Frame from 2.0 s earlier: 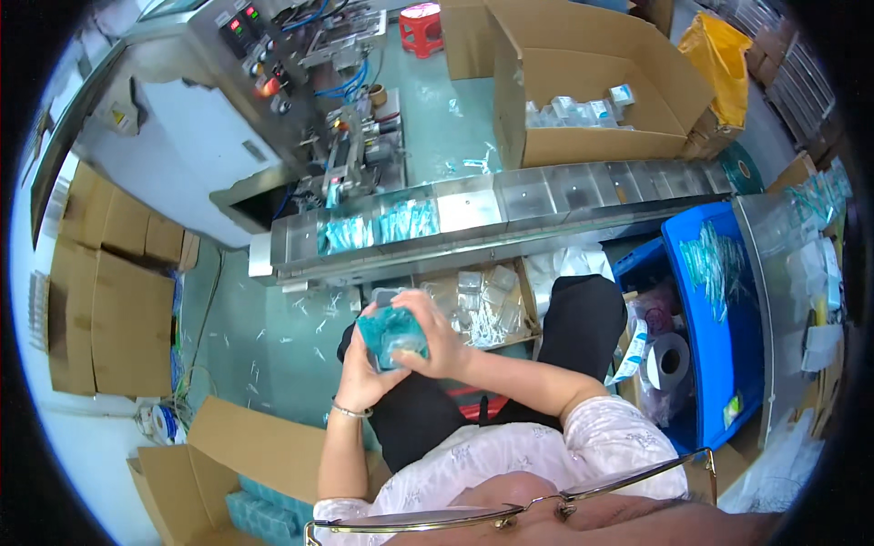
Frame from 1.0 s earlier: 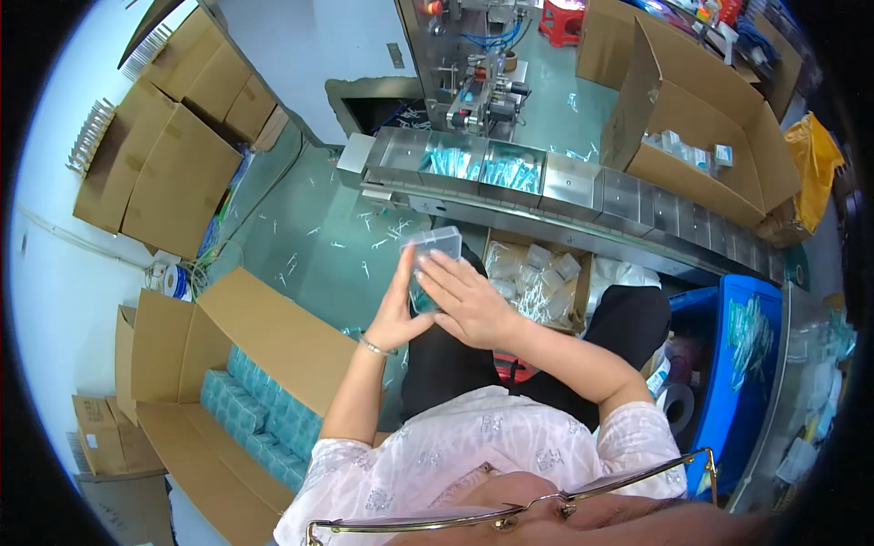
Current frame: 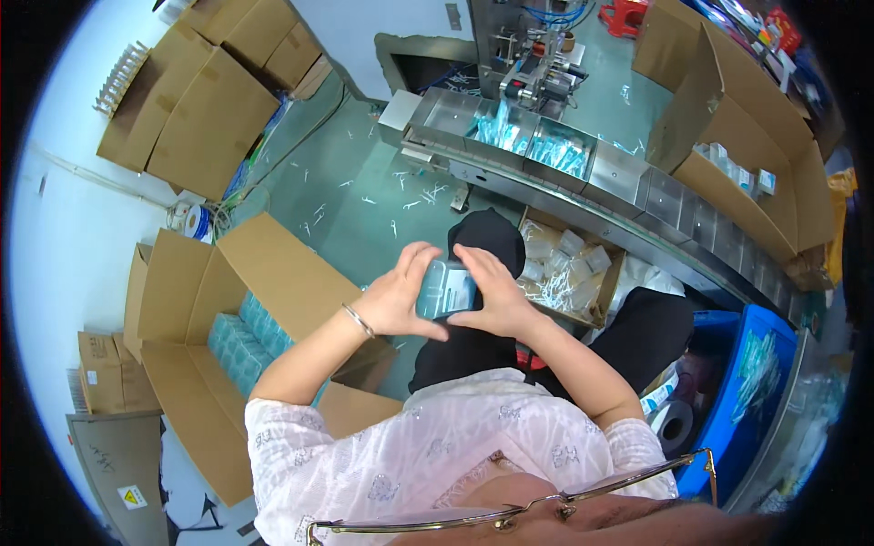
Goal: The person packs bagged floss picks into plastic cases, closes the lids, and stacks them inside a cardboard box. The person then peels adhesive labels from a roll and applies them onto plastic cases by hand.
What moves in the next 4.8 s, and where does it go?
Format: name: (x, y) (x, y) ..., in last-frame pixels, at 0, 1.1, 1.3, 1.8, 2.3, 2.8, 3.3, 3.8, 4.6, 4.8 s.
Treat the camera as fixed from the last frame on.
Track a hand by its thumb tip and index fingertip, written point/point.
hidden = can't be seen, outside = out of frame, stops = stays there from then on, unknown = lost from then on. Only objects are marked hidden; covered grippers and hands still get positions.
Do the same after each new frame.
clear plastic case with hinged lid: (445, 289) (262, 379) hidden hidden hidden hidden hidden hidden hidden hidden
clear plastic case with hinged lid: hidden hidden hidden (538, 243) (477, 261) (447, 277) (455, 285) (464, 281) (514, 245) (501, 252)
bunch of teal bagged floss picks: (559, 154) (559, 154) (559, 154) (559, 154) (551, 164) (531, 154) (533, 152) (536, 146) (518, 245) (504, 263)
left hand: (437, 310)/(437, 250) (281, 377)/(270, 357) (319, 290)/(307, 267) (504, 255)/(501, 220) (474, 286)/(455, 230) (446, 304)/(441, 254) (442, 316)/(433, 264) (453, 314)/(441, 262) (516, 284)/(509, 225) (503, 287)/(501, 237)
right hand: (457, 317)/(462, 245) (589, 289)/(593, 275) (546, 288)/(553, 278) (551, 241)/(557, 243) (548, 151)/(584, 158) (548, 141)/(567, 160) (513, 145)/(556, 148) (519, 149)/(554, 144) (499, 281)/(538, 227) (497, 294)/(534, 232)

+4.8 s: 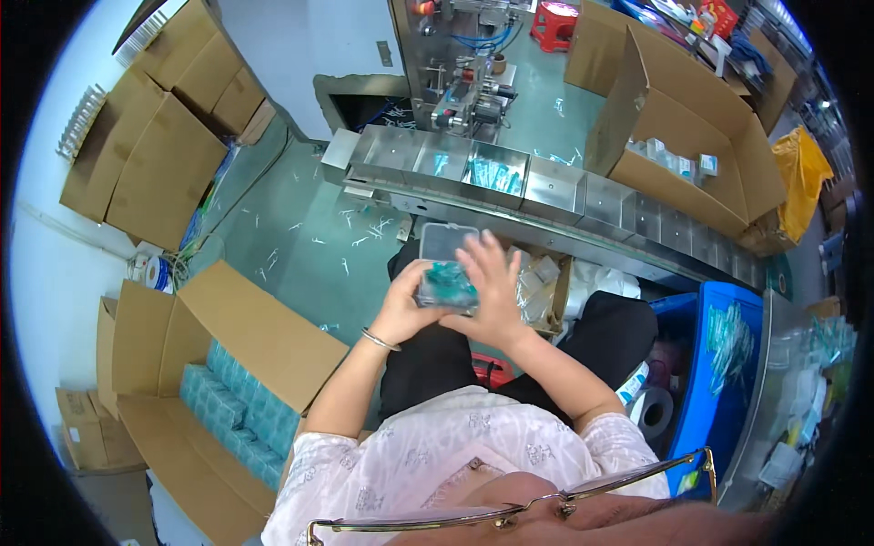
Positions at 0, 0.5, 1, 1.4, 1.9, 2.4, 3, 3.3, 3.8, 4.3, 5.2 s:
clear plastic case with hinged lid: (445, 273) (418, 267) (401, 298) (403, 307) (313, 320) (277, 471) hidden hidden hidden hidden hidden
bunch of teal bagged floss picks: (448, 283) (410, 286) (393, 305) (401, 309) (309, 321) hidden hidden hidden hidden hidden hidden
clear plastic case with hinged lid: hidden hidden hidden hidden hidden hidden hidden (487, 285) (425, 277) (401, 300) (437, 242)
bunch of teal bagged floss picks: (494, 176) (494, 176) (494, 176) (494, 176) (494, 176) (494, 176) (494, 176) (494, 176) (494, 176) (482, 177) (506, 189)
left hand: (452, 306)/(444, 260) (431, 309)/(390, 241) (398, 316)/(375, 291) (401, 333)/(390, 272) (309, 337)/(278, 318) (290, 475)/(277, 459) (320, 336)/(311, 311) (444, 310)/(440, 291) (404, 278)/(406, 255) (374, 300)/(382, 276) (441, 264)/(439, 250)
right hand: (446, 313)/(473, 250) (418, 323)/(410, 278) (426, 295)/(431, 240) (415, 331)/(414, 263) (472, 291)/(466, 255) (548, 289)/(549, 272) (476, 316)/(478, 292) (491, 281)/(486, 269) (483, 202)/(493, 198) (471, 164)/(504, 176) (513, 179)/(507, 176)

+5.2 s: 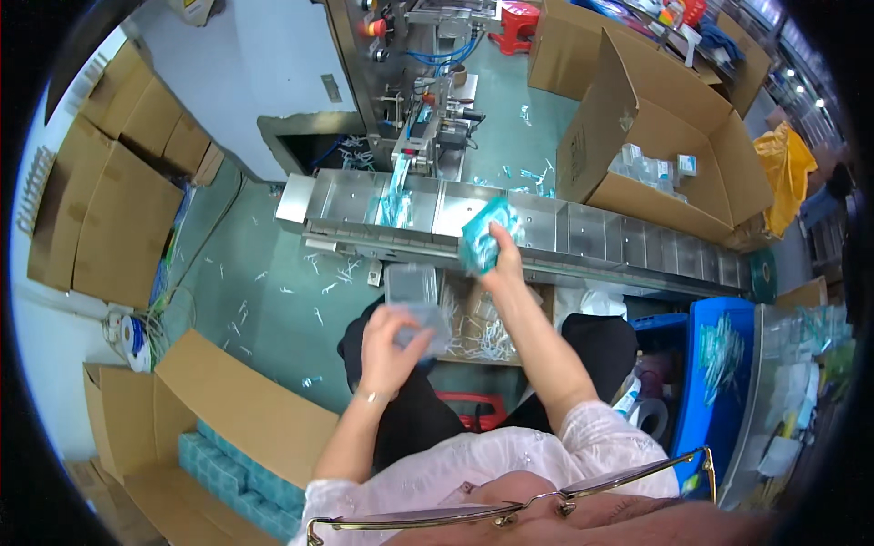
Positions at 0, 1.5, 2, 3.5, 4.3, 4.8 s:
clear plastic case with hinged lid: (417, 314) (423, 353) (395, 366) (372, 405) (370, 398) (371, 398)
bunch of teal bagged floss picks: (486, 235) (425, 376) (393, 393) (367, 414) (365, 405) (366, 404)
left hand: (423, 338)/(420, 323) (434, 392)/(420, 354) (403, 407)/(359, 345) (384, 421)/(349, 368) (381, 410)/(344, 369) (384, 407)/(355, 365)
right hand: (493, 223)/(485, 217) (437, 401)/(459, 354) (420, 399)/(399, 372) (389, 427)/(378, 389) (393, 408)/(375, 376) (393, 401)/(375, 373)

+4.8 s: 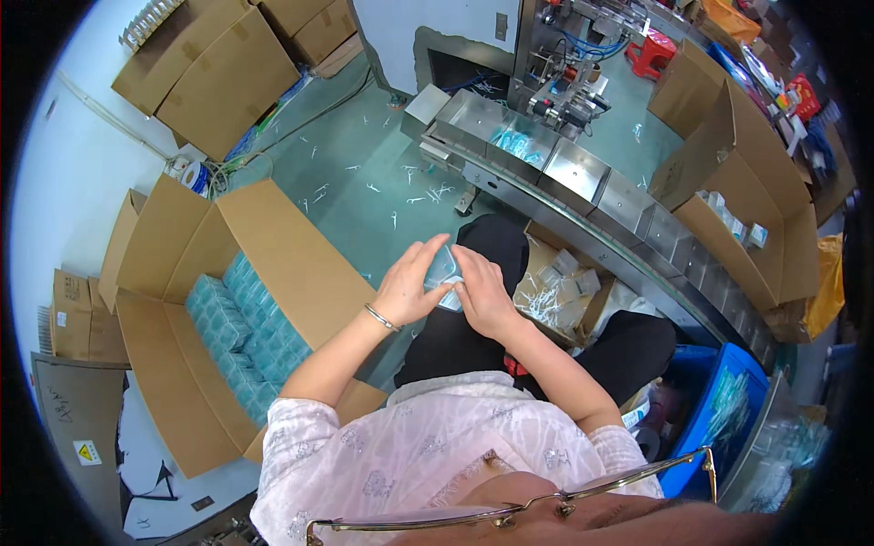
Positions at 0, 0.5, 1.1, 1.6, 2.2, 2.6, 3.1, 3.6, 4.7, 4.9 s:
clear plastic case with hinged lid: (444, 274) (444, 279) (452, 292) (443, 273) (236, 327) (253, 378) hidden hidden hidden hidden
bunch of teal bagged floss picks: (441, 273) (443, 285) (448, 293) (439, 273) (233, 328) hidden hidden hidden hidden hidden
left hand: (450, 289)/(446, 236) (439, 277)/(442, 234) (453, 301)/(445, 255) (439, 268)/(429, 232) (241, 330)/(223, 316) (273, 377)/(267, 362) (428, 242)/(447, 216) (554, 241)/(568, 241) (627, 367)/(639, 364) (587, 382)/(601, 385)
right hand: (460, 288)/(459, 251) (456, 294)/(458, 259) (463, 300)/(476, 264) (448, 307)/(456, 250) (525, 274)/(519, 250) (565, 279)/(559, 257) (545, 437)/(546, 437) (496, 403)/(502, 402) outside outside

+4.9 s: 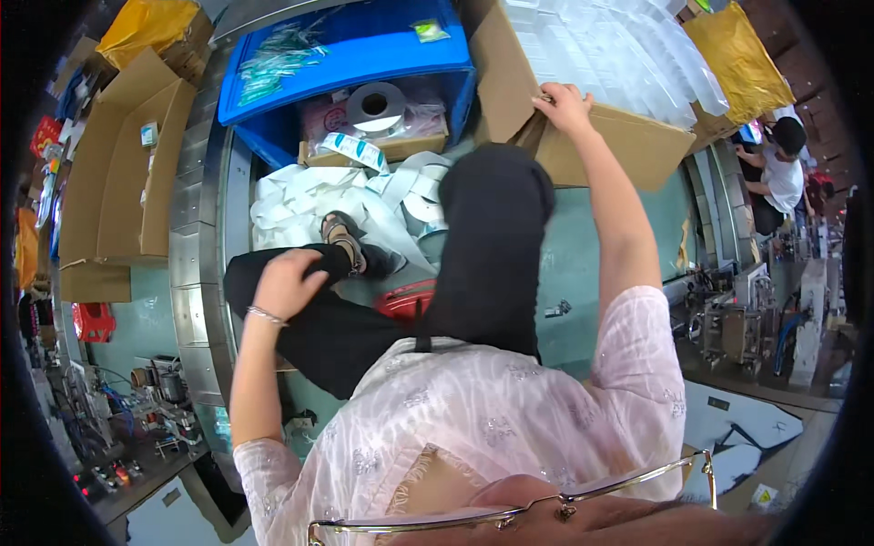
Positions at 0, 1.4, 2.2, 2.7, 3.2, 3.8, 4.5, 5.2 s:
strip of blue and white labels: hidden (446, 256) (370, 281) (467, 158) (403, 299) (375, 370) (334, 264) (334, 264)
strip of blue and white labels: (355, 150) (355, 150) (355, 150) (355, 150) (355, 150) (355, 150) (321, 137) (269, 227)
left hand: (322, 273)/(317, 254) (436, 224)/(445, 223) (337, 208)/(342, 209) (379, 154)/(403, 134) (280, 308)/(282, 291) (298, 255)/(291, 236) (288, 141)/(282, 130) (351, 199)/(343, 194)
right hand: (535, 105)/(542, 94) (465, 262)/(466, 262) (439, 220)/(434, 217) (546, 120)/(542, 119) (511, 250)/(505, 250) (449, 256)/(455, 254) (341, 96)/(327, 90) (341, 161)/(335, 157)

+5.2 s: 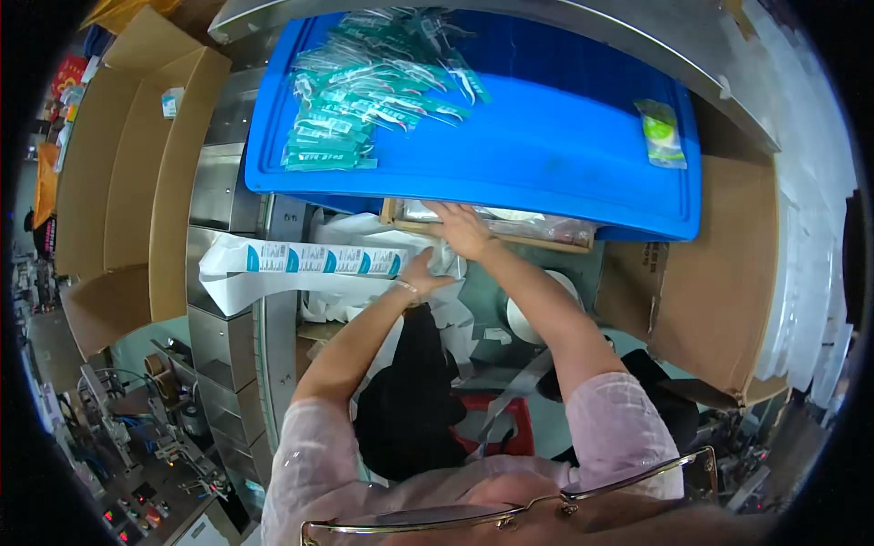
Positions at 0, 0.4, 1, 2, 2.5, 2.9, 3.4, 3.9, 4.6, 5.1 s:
strip of blue and white labels: (433, 486) (433, 486) (433, 486) (433, 486) (433, 486) (451, 497) (452, 501) (466, 496) (482, 493) (482, 493)
strip of blue and white labels: (328, 259) (455, 328) (385, 345) (461, 504) (443, 400) (430, 400) (453, 417) (461, 441) (495, 473) (495, 473)
left hand: (446, 277)/(435, 259) (424, 336)/(430, 319) (365, 437)/(377, 432) outside/(448, 526) (286, 429)/(260, 404) (479, 501)/(483, 491) (464, 485)/(446, 473) (445, 472)/(439, 467) (451, 464)/(444, 430) (464, 439)/(458, 400)
right hand: (448, 233)/(440, 223) (497, 315)/(505, 312) (388, 336)/(465, 301) outside (628, 396)/(616, 377) (459, 445)/(439, 432) (485, 445)/(475, 430) (513, 458)/(507, 441) (779, 321)/(809, 307) (790, 269)/(807, 251)

